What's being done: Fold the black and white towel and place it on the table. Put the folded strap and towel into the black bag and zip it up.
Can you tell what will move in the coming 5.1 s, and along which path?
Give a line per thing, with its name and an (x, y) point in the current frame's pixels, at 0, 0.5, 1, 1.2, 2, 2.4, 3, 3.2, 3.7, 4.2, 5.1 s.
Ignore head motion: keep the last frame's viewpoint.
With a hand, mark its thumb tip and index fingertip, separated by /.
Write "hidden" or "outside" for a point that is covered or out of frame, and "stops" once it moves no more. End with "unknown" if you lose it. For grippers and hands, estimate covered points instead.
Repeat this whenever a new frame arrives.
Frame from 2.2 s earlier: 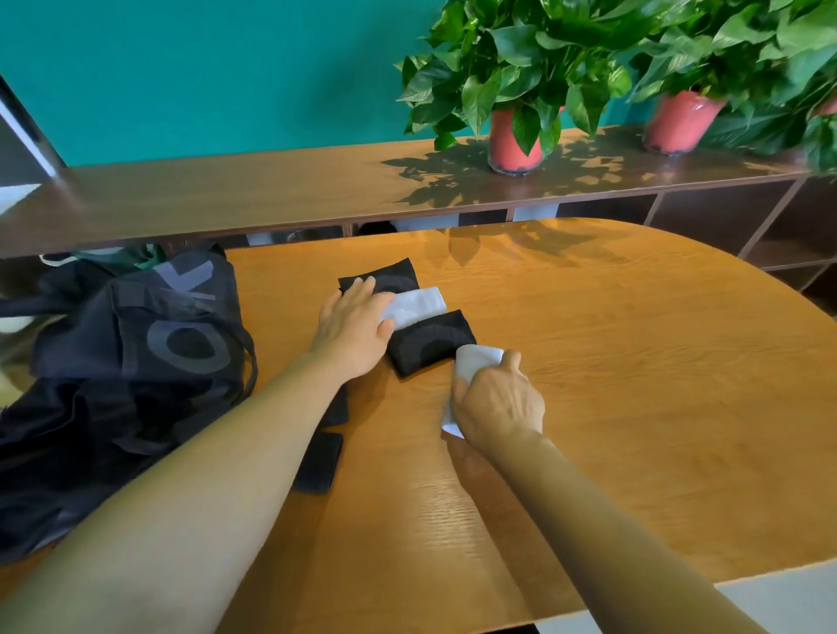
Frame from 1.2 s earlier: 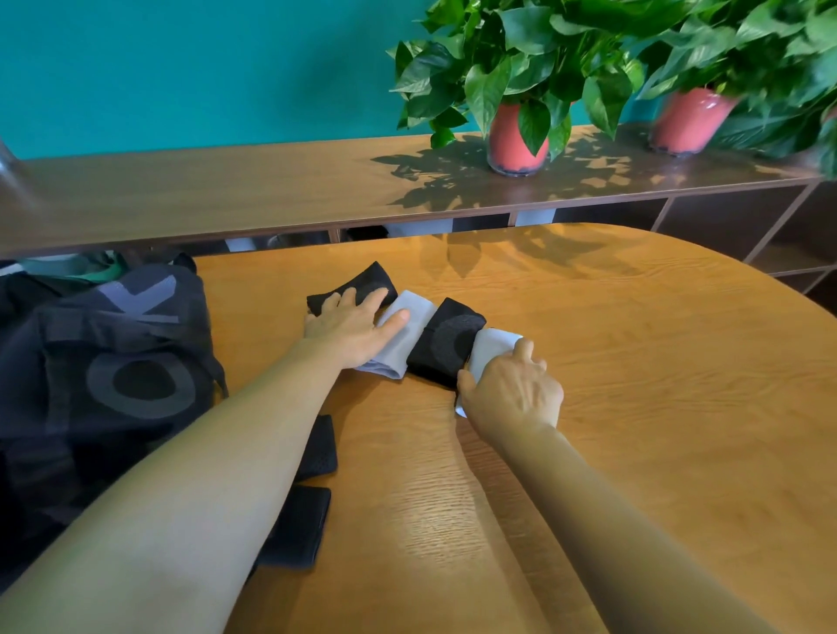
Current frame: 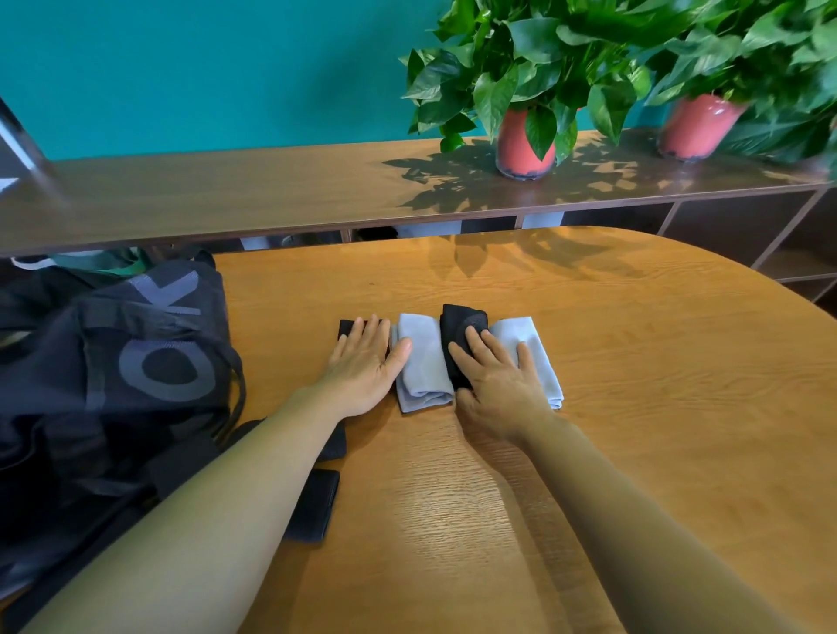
folded black towel: (362, 335) (371, 363) stops
folded black strap: hidden hidden hidden hidden (53, 584) (66, 610) (295, 618) (393, 585) (508, 518) (514, 532) (514, 532)
folded black strap: (332, 441) hidden hidden hidden (298, 455) (312, 479) (528, 536) (641, 538) (768, 491) (775, 509) hidden
folded black strap: (311, 505) (311, 505) (311, 505) (311, 505) (304, 505) (323, 540) (545, 619) (665, 621) (801, 562) (786, 584) hidden
folded black strap: hidden hidden hidden hidden (229, 549) (255, 579) (432, 595) (521, 577) (626, 529) (656, 514) (656, 514)
left hand: (409, 342)/(385, 316) (438, 365)/(408, 323) (424, 353)/(406, 313) (387, 358)/(367, 315) (129, 587)/(147, 490) (148, 620)/(173, 517) outside/(379, 527) (514, 627)/(477, 506) (636, 539)/(593, 451) (265, 406)/(230, 334) (2, 477)/outside
right hand: (459, 382)/(452, 336) (466, 386)/(461, 342) (482, 376)/(467, 333) (476, 377)/(459, 333) (140, 531)/(179, 444) (171, 552)/(201, 470) (384, 556)/(397, 472) (488, 534)/(493, 456) (609, 480)/(607, 417) (448, 457)/(461, 377) (167, 473)/(187, 385)

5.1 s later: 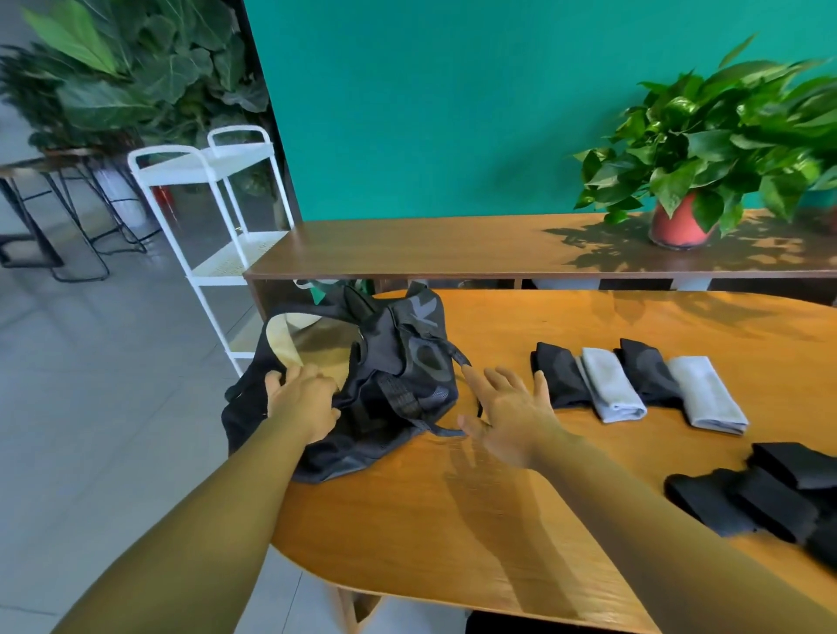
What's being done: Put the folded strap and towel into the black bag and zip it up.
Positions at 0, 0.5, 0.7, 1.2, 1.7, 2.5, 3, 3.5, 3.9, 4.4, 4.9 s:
black duffel bag: (347, 379) (439, 431) (453, 437) (451, 438) (453, 440) (464, 440) (460, 445) (462, 445) (470, 432) (472, 429) (472, 425)
left hand: (340, 401)/(334, 391) (486, 442)/(484, 438) (486, 385)/(478, 384) (392, 319)/(380, 339) (398, 313)/(382, 332) (408, 302)/(398, 323) (413, 303)/(403, 322) (406, 299)/(400, 319) (399, 304)/(392, 322) (403, 300)/(390, 312) (418, 316)/(398, 333)
right hand: (458, 408)/(464, 358) (475, 369)/(500, 329) (518, 370)/(529, 359) (549, 357)/(549, 368) (543, 424)/(504, 390) (516, 320)/(522, 332) (485, 339)/(515, 344) (477, 363)/(513, 373) (541, 356)/(541, 350) (546, 460)/(514, 438) (573, 446)/(531, 421)

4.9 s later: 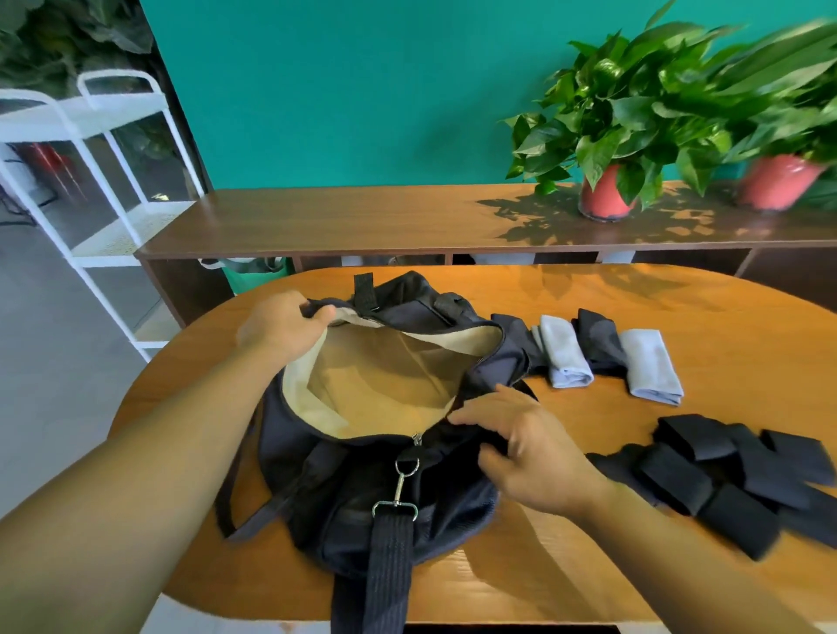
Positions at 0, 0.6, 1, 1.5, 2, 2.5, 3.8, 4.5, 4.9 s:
black duffel bag: (390, 421) (399, 428) (394, 425) (395, 427) (395, 430) (401, 426) (372, 419) (394, 422) (396, 417)
folded black strap: (620, 472) (620, 472) (605, 481) (557, 411) (342, 401) (340, 376) (341, 361) stops
folded black strap: (675, 477) (675, 477) (675, 477) hidden hidden hidden (666, 467) (540, 399) (368, 352)
left hand: (329, 303)/(308, 322) (348, 340)/(322, 308) (325, 370)/(267, 329) (290, 354)/(267, 338) (294, 349)/(281, 318) (296, 362)/(316, 346) (309, 368)/(316, 321) (310, 370)/(310, 314) (309, 372)/(307, 311)
right hand: (485, 445)/(444, 419) (655, 515)/(639, 461) (623, 531)/(603, 495) (575, 434)/(560, 409) (344, 456)/(341, 426) (331, 464)/(329, 421) (650, 499)/(663, 457) (551, 445)/(529, 387) (369, 393)/(387, 351)

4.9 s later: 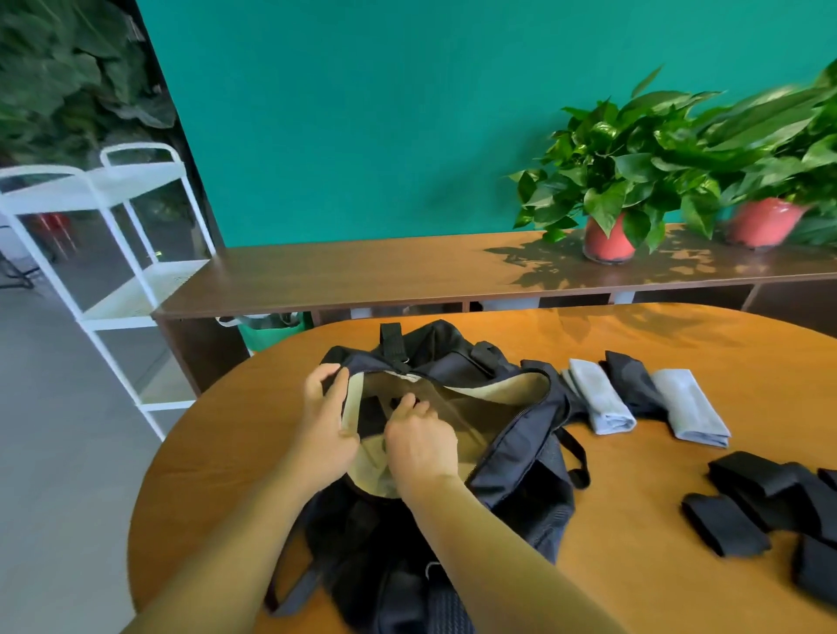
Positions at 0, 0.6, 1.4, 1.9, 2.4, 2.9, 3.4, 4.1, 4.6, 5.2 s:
black duffel bag: (438, 473) (440, 472) (428, 478) (421, 481) (442, 478) (440, 484) (439, 483) (413, 477) (424, 477) (431, 478)
folded black strap: (725, 524) (725, 524) (725, 524) (724, 515) (679, 510) (392, 455) (377, 447) stops
folded black strap: (753, 473) (753, 473) (753, 473) (753, 473) (753, 473) (753, 473) (753, 473) (753, 473) (725, 471) (703, 467)
left hand: (347, 430)/(342, 366) (349, 435)/(348, 367) (362, 439)/(355, 373) (374, 435)/(363, 379) (372, 442)/(364, 376) (353, 448)/(353, 374) (350, 448)/(352, 373) (364, 460)/(349, 382) (369, 451)/(359, 386) (369, 456)/(360, 385)
right hand: (408, 449)/(423, 403) (396, 446)/(416, 409) (517, 474)/(500, 431) (715, 539)/(722, 507) (704, 525)/(681, 513) (433, 513)/(420, 492) (391, 462)/(384, 447) (712, 509)/(688, 465) (745, 485)/(742, 475) (729, 488)/(721, 471)

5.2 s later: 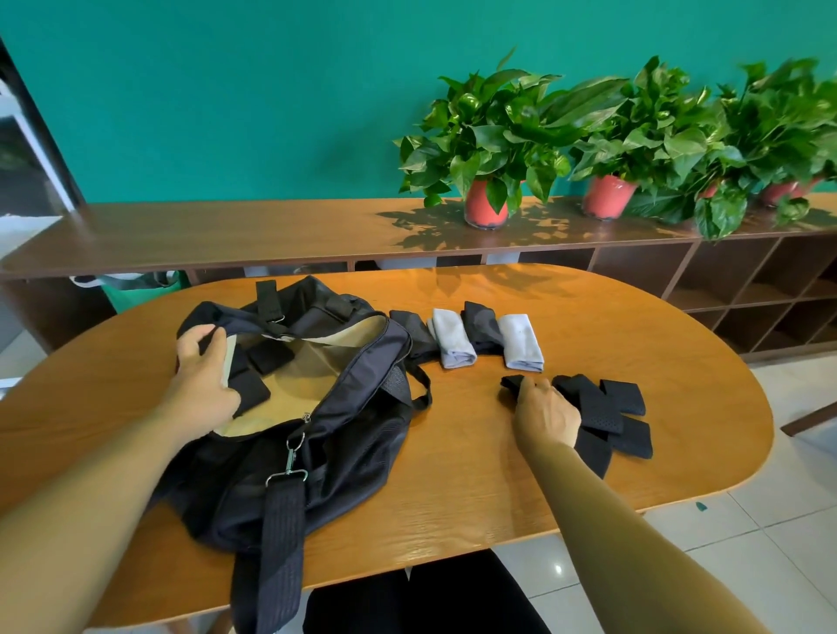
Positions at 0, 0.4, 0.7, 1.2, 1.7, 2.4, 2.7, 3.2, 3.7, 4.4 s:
folded black strap: (518, 386) (507, 366) (487, 344) (275, 380) (278, 368) stops
folded black strap: (548, 409) (548, 409) (548, 409) (548, 409) (548, 409) (548, 409) (532, 405) (519, 407) (399, 350) (276, 409)
left hand: (225, 396)/(217, 332) (227, 396)/(216, 329) (228, 394)/(213, 326) (222, 396)/(208, 320) (216, 398)/(200, 322) (215, 402)/(198, 329) (218, 400)/(219, 337) (214, 411)/(228, 354) (204, 404)/(209, 369) (202, 410)/(205, 338)
right hand: (531, 398)/(530, 388) (528, 388)/(521, 376) (502, 361)/(505, 351) (311, 407)/(297, 400) (285, 394)/(285, 366) (308, 394)/(294, 380) (528, 418)/(536, 394) (528, 412)/(520, 417) (408, 366)/(403, 362) (268, 449)/(247, 413)

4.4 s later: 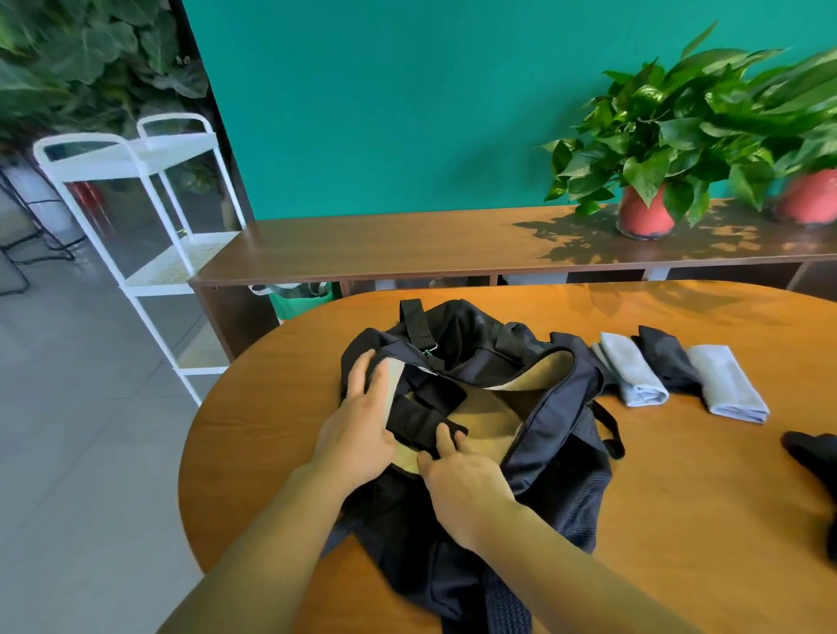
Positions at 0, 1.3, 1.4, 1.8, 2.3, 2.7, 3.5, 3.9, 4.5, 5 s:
folded white towel: (728, 383) (728, 383) (728, 383) (728, 383) (728, 383) (728, 383) (728, 383) (728, 383) (742, 390) (741, 407)
black duffel bag: (473, 455) (456, 444) (454, 443) (470, 447) (461, 453) (474, 438) (463, 444) (461, 446) (472, 448) (475, 450)
folded black strap: (443, 434) (425, 414) stops
folded black strap: hidden outside outside outside (480, 400) (452, 385) (458, 394) stops
folded black strap: (811, 451) (811, 451) (811, 451) (811, 451) (811, 451) (811, 451) (811, 451) (811, 451) (781, 453) (749, 437)
left hand: (380, 429)/(384, 356) (408, 430)/(398, 361) (407, 430)/(394, 362) (398, 426)/(385, 351) (395, 399)/(406, 367) (387, 384)/(386, 326) (389, 415)/(399, 341) (408, 423)/(413, 361) (410, 413)/(412, 358) (381, 400)/(382, 329)
right hand: (444, 479)/(419, 435) (803, 475)/outside (826, 486)/outside outside (518, 482)/(507, 448) (468, 401)/(473, 371) (514, 430)/(502, 413) (743, 454)/(758, 406) (780, 463)/(765, 457) (766, 454)/(746, 465)

